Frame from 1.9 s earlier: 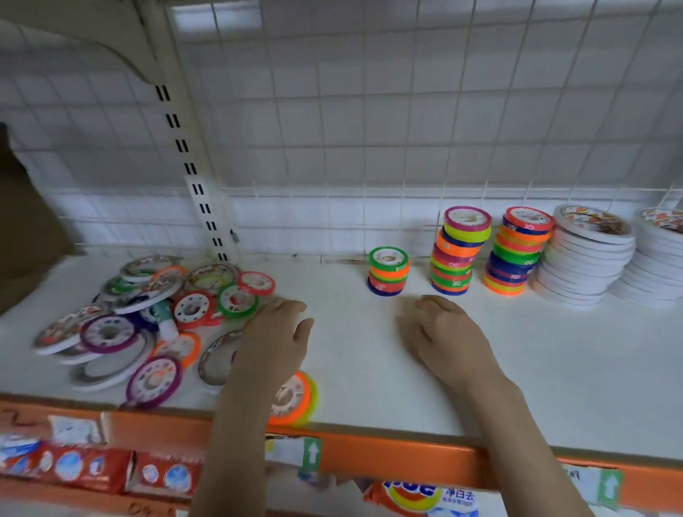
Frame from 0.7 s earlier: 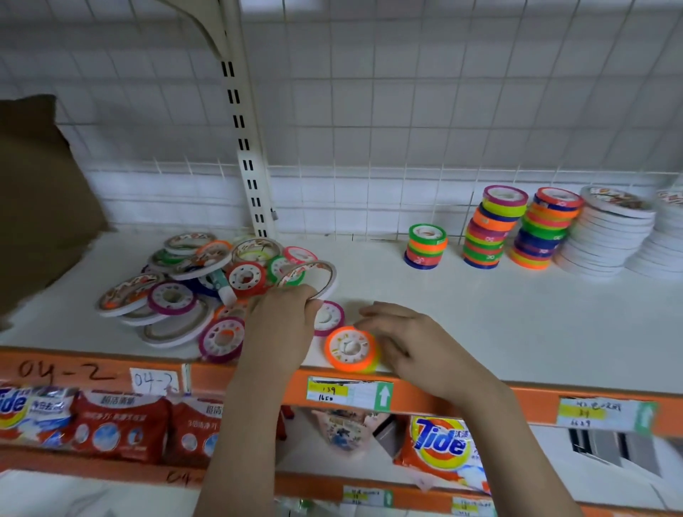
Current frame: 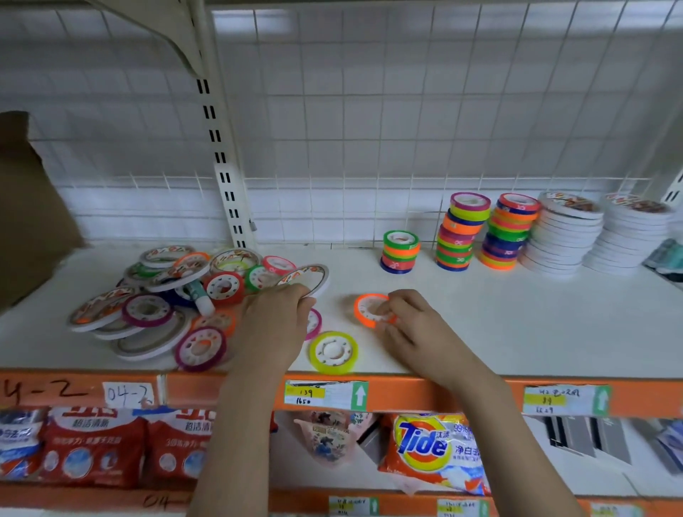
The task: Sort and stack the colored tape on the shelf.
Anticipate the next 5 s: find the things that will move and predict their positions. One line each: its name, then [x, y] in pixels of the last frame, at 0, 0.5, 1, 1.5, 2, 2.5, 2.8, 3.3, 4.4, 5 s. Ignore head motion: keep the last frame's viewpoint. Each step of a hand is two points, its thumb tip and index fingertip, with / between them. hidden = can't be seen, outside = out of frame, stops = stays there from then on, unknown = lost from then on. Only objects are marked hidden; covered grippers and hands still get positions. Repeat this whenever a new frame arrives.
white double-sided tape roll: [303, 282] [310, 261] [302, 265] [380, 223] [404, 222] [485, 166] [569, 180] [583, 195] [580, 200] [575, 200]
orange tape roll: [375, 310] [404, 234] [398, 236] [403, 238] stops
left hand: [308, 290]/[306, 297] [317, 268]/[312, 273] [310, 270]/[305, 271] [383, 230]/[380, 235] [411, 223]/[406, 227] [495, 180]/[480, 189] [580, 195]/[563, 199] [598, 206]/[586, 204] [594, 212]/[584, 197] [501, 286]/[485, 263]
right hand: [384, 326]/[377, 314] [409, 242]/[407, 230] [402, 244]/[400, 232] [464, 284]/[465, 277] [474, 288]/[473, 279] [535, 281]/[534, 270] [631, 285]/[626, 273] [635, 288]/[634, 291] [637, 290]/[629, 286] [578, 289]/[570, 269]

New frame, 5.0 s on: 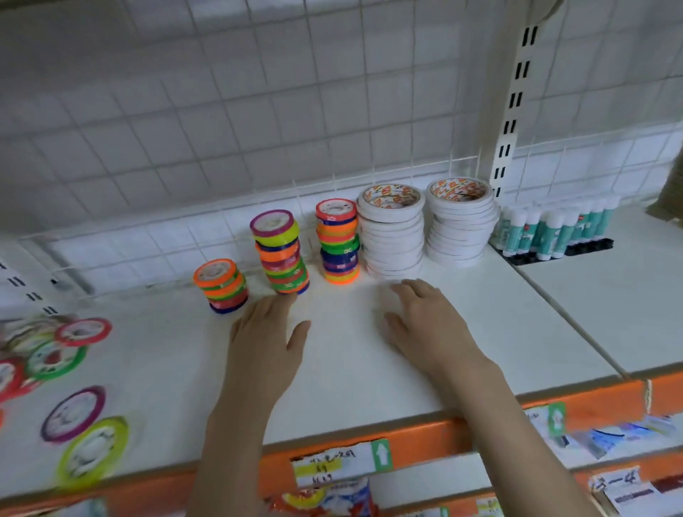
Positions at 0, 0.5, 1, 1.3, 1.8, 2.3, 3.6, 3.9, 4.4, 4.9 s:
yellow tape roll: [93, 452] [93, 452] [93, 452] [93, 452] [91, 451] [154, 318] [223, 275] stops
purple tape roll: [74, 414] [74, 414] [74, 414] [74, 410] [41, 410] [55, 391] [202, 257] [214, 263] stops
left hand: [303, 321]/[292, 294] [126, 383]/[126, 362] [41, 413]/[45, 407] [71, 421]/[85, 399] [29, 425]/[43, 402] [40, 408]/[52, 385] [189, 266]/[199, 255] [202, 270]/[210, 258] [193, 281]/[196, 251] [49, 381]/[52, 361]
right hand: [387, 307]/[389, 280] [206, 373]/[218, 343] [133, 402]/[145, 375] [131, 405]/[140, 378] [122, 451]/[87, 444] [148, 342]/[154, 319] [276, 328]/[290, 320] [276, 327]/[291, 319] [275, 326]/[290, 313] [147, 351]/[164, 338]

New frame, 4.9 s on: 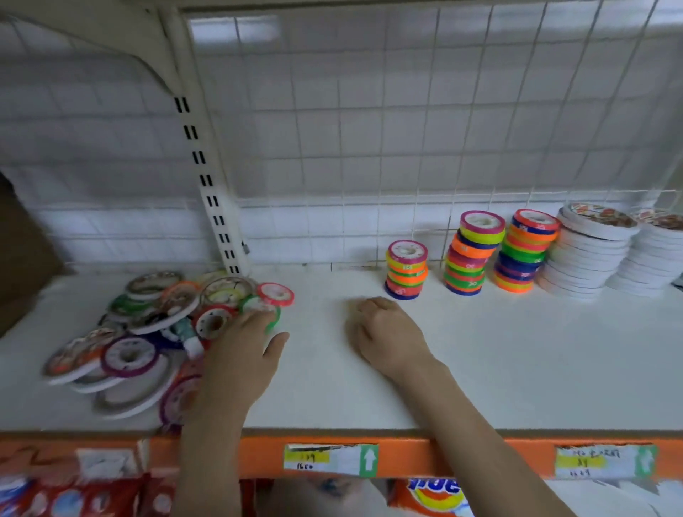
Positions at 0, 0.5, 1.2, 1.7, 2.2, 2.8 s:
pink-red tape roll: [275, 293] [272, 293] [356, 320] [418, 335] [525, 337] [477, 308]
green tape roll: [259, 309] [259, 309] [262, 310] [321, 288] [410, 239] [408, 253]
left hand: [283, 330]/[274, 313] [198, 353]/[194, 341] [273, 317]/[262, 313] [328, 301]/[319, 288] [410, 248]/[402, 238] [393, 281]/[377, 245]
right hand: [353, 320]/[356, 312] [276, 303]/[273, 288] [350, 338]/[353, 315] [407, 352]/[412, 326] [506, 344]/[519, 325] [462, 317]/[469, 291]

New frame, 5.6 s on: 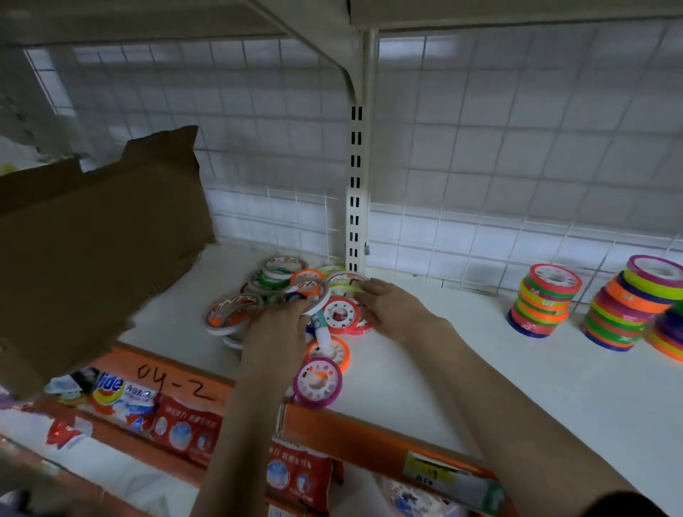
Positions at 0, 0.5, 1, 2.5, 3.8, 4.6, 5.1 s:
white double-sided tape roll: hidden [323, 285] [398, 271] outside outside outside outside
white double-sided tape roll: [346, 282] [375, 296] [491, 273] outside outside stops
right hand: [358, 306]/[352, 283] [392, 318]/[384, 301] [494, 307]/[488, 306] outside outside outside outside

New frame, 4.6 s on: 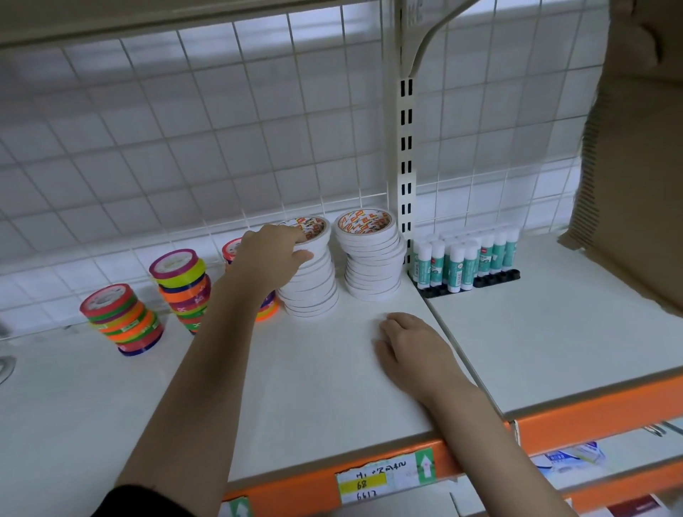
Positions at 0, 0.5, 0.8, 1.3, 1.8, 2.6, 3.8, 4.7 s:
red tape roll with white core: hidden hidden outside outside outside outside [6, 391] [36, 342]
red tape roll with white core: outside outside outside outside outside outside [88, 287] [117, 301]
left hand: [310, 246]/[303, 231] [298, 249]/[286, 224] [238, 318]/[229, 289] outside/[3, 411] outside outside outside [3, 366]/[18, 351]
right hand: [379, 349]/[388, 351] [372, 332]/[373, 310] [302, 352]/[308, 327] [64, 431]/[90, 407] outside outside [69, 307]/[85, 290] [113, 364]/[130, 320]

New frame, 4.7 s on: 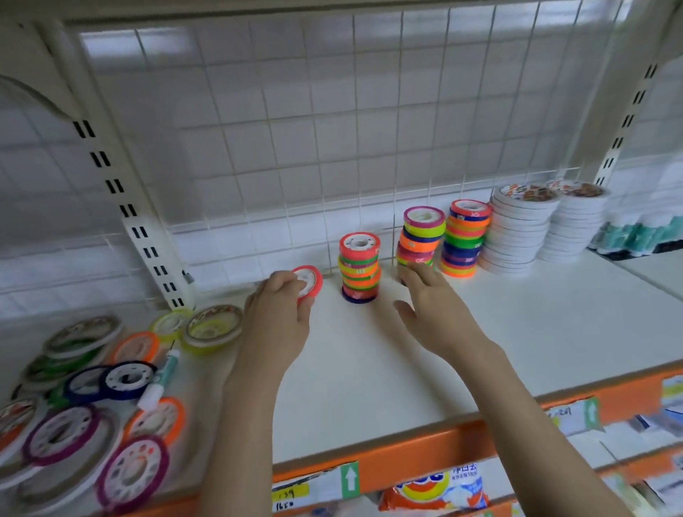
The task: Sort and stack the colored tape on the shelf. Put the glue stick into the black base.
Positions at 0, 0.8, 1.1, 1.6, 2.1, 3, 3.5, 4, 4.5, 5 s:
red tape roll with white core: [305, 282] [366, 238] stops
white double-sided tape roll: [212, 325] [212, 325] [212, 325] [212, 325] [210, 325] [272, 314] [429, 318] [572, 259] [589, 177] [574, 186]
green and white glue stick: [160, 379] [160, 379] [160, 379] [160, 378] [161, 377] [208, 344] [355, 332] [487, 340] [489, 310] [480, 295]
left hand: [304, 298]/[300, 288] [368, 238]/[365, 231] [365, 249]/[358, 229] [235, 344]/[221, 319] [149, 379]/[132, 372] [198, 349]/[193, 340] [354, 336]/[354, 316] [496, 347]/[489, 336] [496, 306]/[482, 284] [487, 290]/[475, 265]
right hand: [396, 300]/[398, 264] [420, 316]/[420, 304] [418, 318]/[419, 304] [298, 337]/[304, 328] [214, 341]/[204, 320] [282, 335]/[272, 332] [451, 345]/[428, 332] [607, 285]/[594, 287] [609, 187]/[600, 189] [589, 192]/[571, 185]

